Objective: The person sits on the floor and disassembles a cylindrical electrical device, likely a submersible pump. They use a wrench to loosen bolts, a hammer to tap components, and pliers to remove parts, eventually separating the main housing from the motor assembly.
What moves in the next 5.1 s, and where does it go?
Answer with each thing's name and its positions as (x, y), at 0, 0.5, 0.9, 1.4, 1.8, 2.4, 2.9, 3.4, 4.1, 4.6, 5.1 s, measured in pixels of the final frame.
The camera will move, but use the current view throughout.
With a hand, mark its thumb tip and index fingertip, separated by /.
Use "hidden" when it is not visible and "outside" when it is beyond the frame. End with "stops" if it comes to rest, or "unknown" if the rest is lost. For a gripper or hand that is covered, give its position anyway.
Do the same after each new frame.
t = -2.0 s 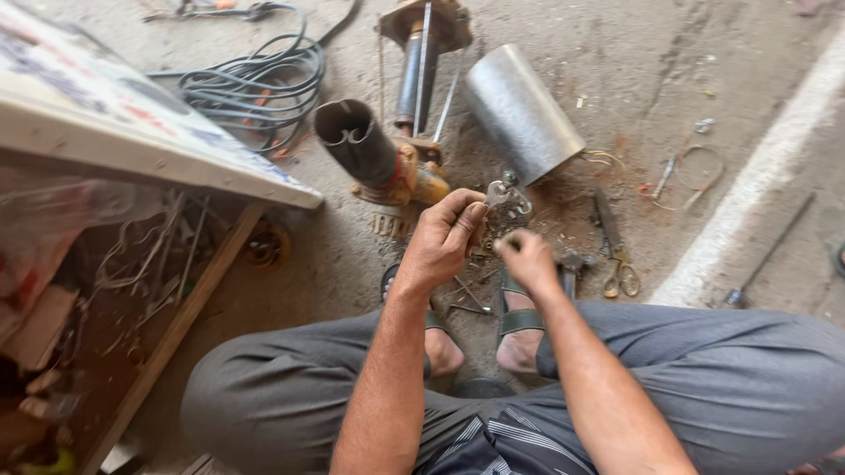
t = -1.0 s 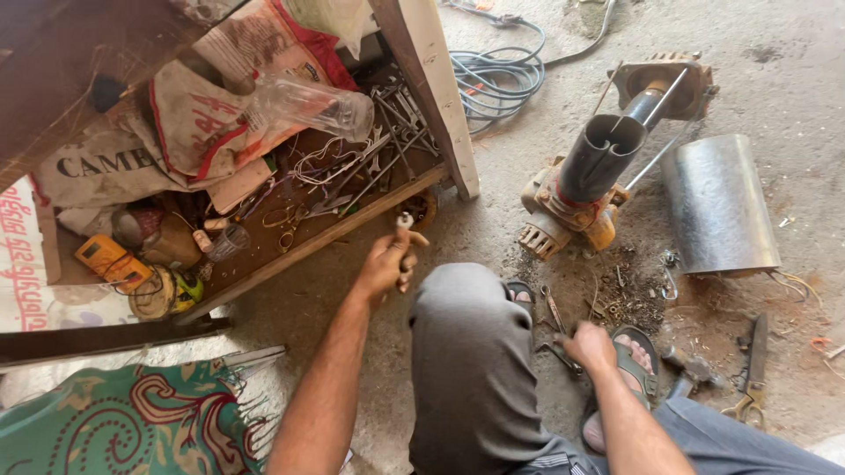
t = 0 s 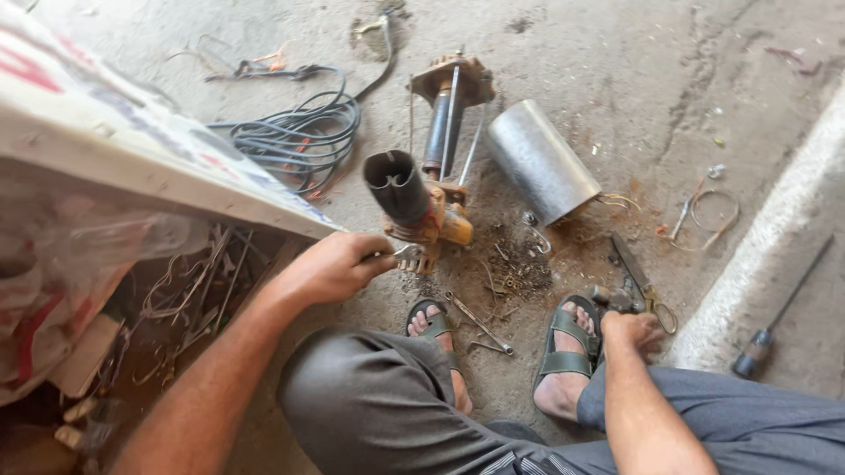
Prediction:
silver open-end wrench: (400, 252) (457, 195) (510, 213) (555, 225) (544, 255) (498, 309) (529, 276) (576, 225) (603, 191) (638, 194) (652, 194)
small dark spanner: (486, 347) (486, 347) (486, 347) (486, 347) (486, 347) (486, 347) (538, 303) (614, 240) (665, 203) (704, 193) (689, 207)
left hand: (393, 263)/(388, 259) (440, 195)/(429, 201) (498, 209)/(491, 209) (554, 233)/(552, 242) (541, 263)/(538, 272) (499, 327)/(490, 319) (501, 331)/(497, 337) (603, 238)/(593, 242) (610, 216)/(614, 176) (635, 210)/(636, 183) (656, 220)/(657, 186)
right hand: (617, 314)/(650, 319) (532, 231)/(534, 227) (537, 200)/(527, 188) outside (785, 467)/outside outside (693, 329)/(701, 343) (627, 239)/(607, 233) (676, 230)/(671, 199) (724, 213)/(723, 190) (703, 220)/(711, 198)

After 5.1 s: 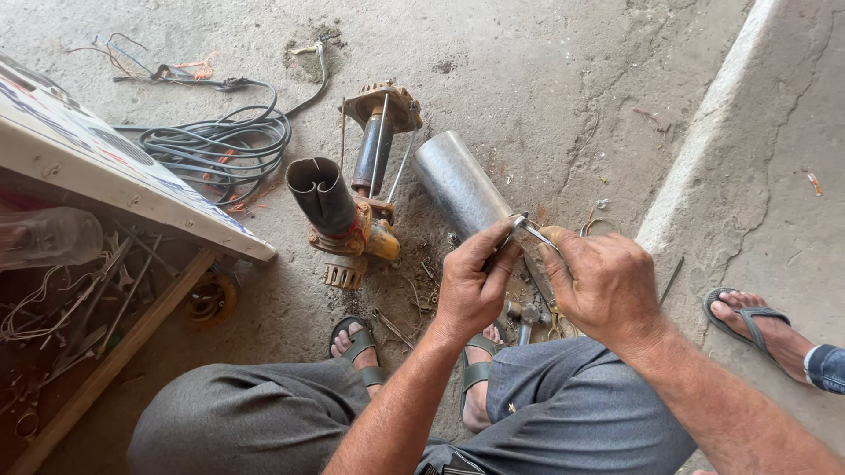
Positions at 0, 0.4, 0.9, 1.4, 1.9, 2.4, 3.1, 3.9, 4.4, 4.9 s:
silver open-end wrench: (512, 228) (513, 238) (524, 259) (522, 265) (526, 269) (537, 272) (474, 398) (447, 402) (445, 401) (448, 414)
small dark spanner: (541, 239) (541, 251) (545, 279) (544, 281) (550, 286) (563, 293) (495, 405) hidden hidden hidden
left hand: (515, 248)/(515, 222) (521, 254)/(518, 223) (534, 276)/(519, 239) (528, 283)/(520, 243) (533, 304)/(518, 256) (536, 294)/(537, 258) (507, 470)/(466, 399) (483, 442)/(445, 415) (478, 442)/(447, 413) (468, 474)/(449, 407)
right hand: (542, 248)/(547, 232) (537, 252)/(535, 238) (533, 267)/(544, 268) (535, 273)/(547, 277) (541, 272)/(555, 275) (552, 287)/(557, 289) (473, 415)/(459, 383) (442, 407)/(445, 405) (443, 406)/(443, 399) (448, 428)/(443, 410)

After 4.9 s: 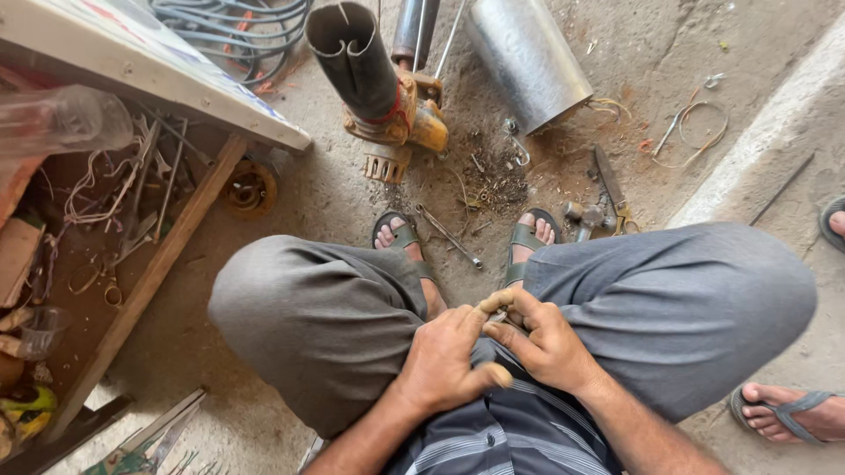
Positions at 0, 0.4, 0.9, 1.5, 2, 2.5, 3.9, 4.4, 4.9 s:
silver open-end wrench: (492, 318) (488, 329) (482, 316) (486, 311) (487, 307) (491, 328) (426, 243) (428, 188) (447, 132)
small dark spanner: hidden (514, 335) (501, 329) (500, 326) (501, 320) (508, 339) hidden hidden hidden
left hand: (511, 380)/(493, 310) (476, 329)/(475, 338) (473, 324)/(466, 335) (477, 321)/(473, 329) (476, 320)/(483, 326) (483, 329)/(475, 343) (422, 256)/(441, 259) (429, 199)/(441, 188) (459, 143)/(447, 124)
right hand: (490, 329)/(486, 312) (487, 348)/(482, 321) (473, 342)/(472, 321) (472, 329)/(475, 315) (469, 332)/(470, 303) (480, 345)/(479, 329) (560, 279)/(545, 268) (549, 282)/(542, 276) (539, 242)/(538, 242)

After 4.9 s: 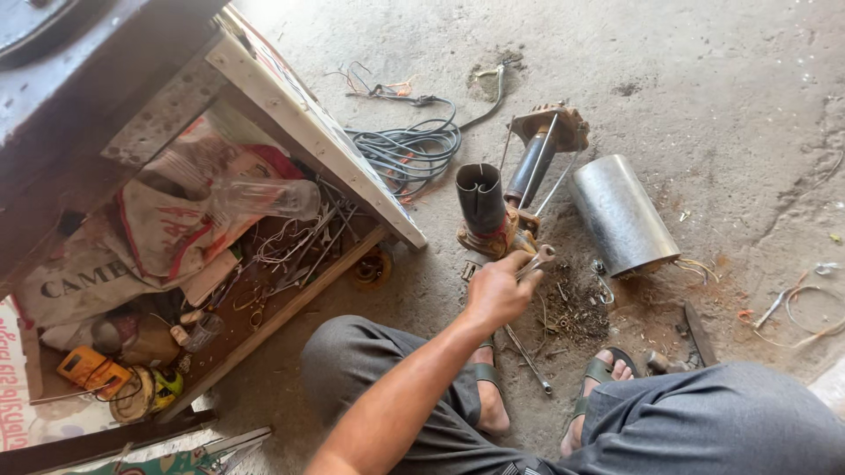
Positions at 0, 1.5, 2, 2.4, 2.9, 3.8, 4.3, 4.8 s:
silver open-end wrench: (533, 263) hidden (557, 218) (538, 231) (538, 229) (536, 232) stops
ball-peen hammer: (667, 365) (615, 187) (583, 254) (580, 242) (573, 244) (567, 247) (589, 228) (561, 252)
left hand: (541, 272)/(534, 257) (520, 227)/(516, 203) (550, 228)/(551, 224) (541, 239)/(534, 247) (542, 234)/(537, 245) (542, 231)/(538, 240) (539, 236)/(535, 243) (535, 237)/(532, 247)
right hand: (608, 380)/(608, 382) (610, 212)/(607, 228) (574, 258)/(576, 269) (578, 252)/(586, 249) (572, 245)/(581, 233) (570, 232)/(560, 254) (594, 227)/(575, 247) (560, 246)/(557, 259)

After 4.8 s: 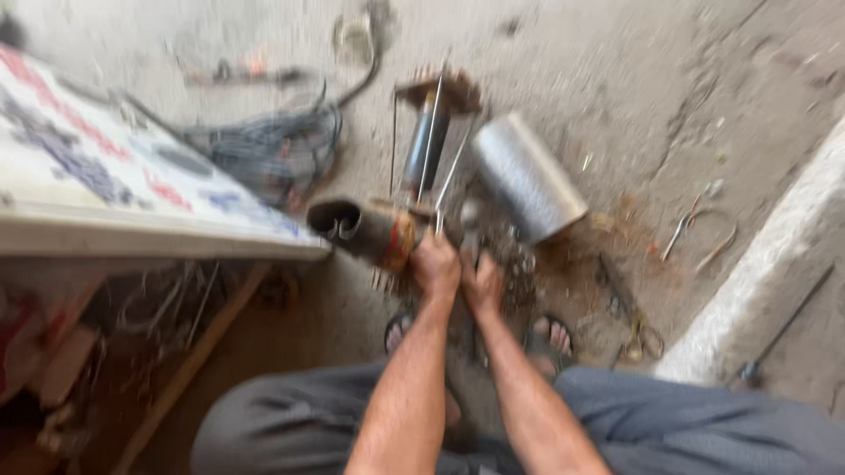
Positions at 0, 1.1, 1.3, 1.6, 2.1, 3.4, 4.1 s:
ball-peen hammer: (471, 241) (493, 220) (479, 220) (472, 224) (476, 225) (476, 227) (486, 224)
left hand: (441, 227)/(441, 237) (440, 235)/(440, 246) (441, 231)/(438, 233) (438, 234)/(439, 245) (437, 236)/(437, 249) (437, 239)/(438, 255) (437, 243)/(436, 259)
right hand: (467, 237)/(469, 246) (490, 210)/(472, 231) (483, 206)/(468, 231) (466, 209)/(456, 236) (478, 211)/(463, 237) (479, 210)/(461, 232) (491, 210)/(472, 237)

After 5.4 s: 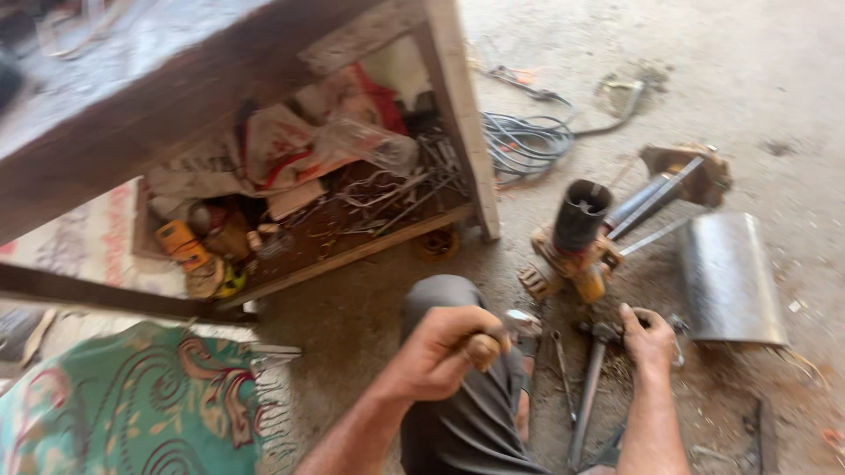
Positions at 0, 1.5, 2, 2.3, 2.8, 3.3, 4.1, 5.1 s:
silver open-end wrench: (512, 326) hidden hidden hidden hidden (683, 283) (774, 303) (769, 323)
ball-peen hammer: (594, 365) (578, 331) (595, 347) (597, 352) (629, 405) stops
dark-handled pliers: hidden hidden outside outside outside outside outside (835, 347)
right hand: (621, 301)/(632, 306) (594, 291)/(600, 303) (603, 323)/(610, 336) (600, 318)/(610, 329) (631, 274)/(631, 274) outside/(791, 234) outside outside

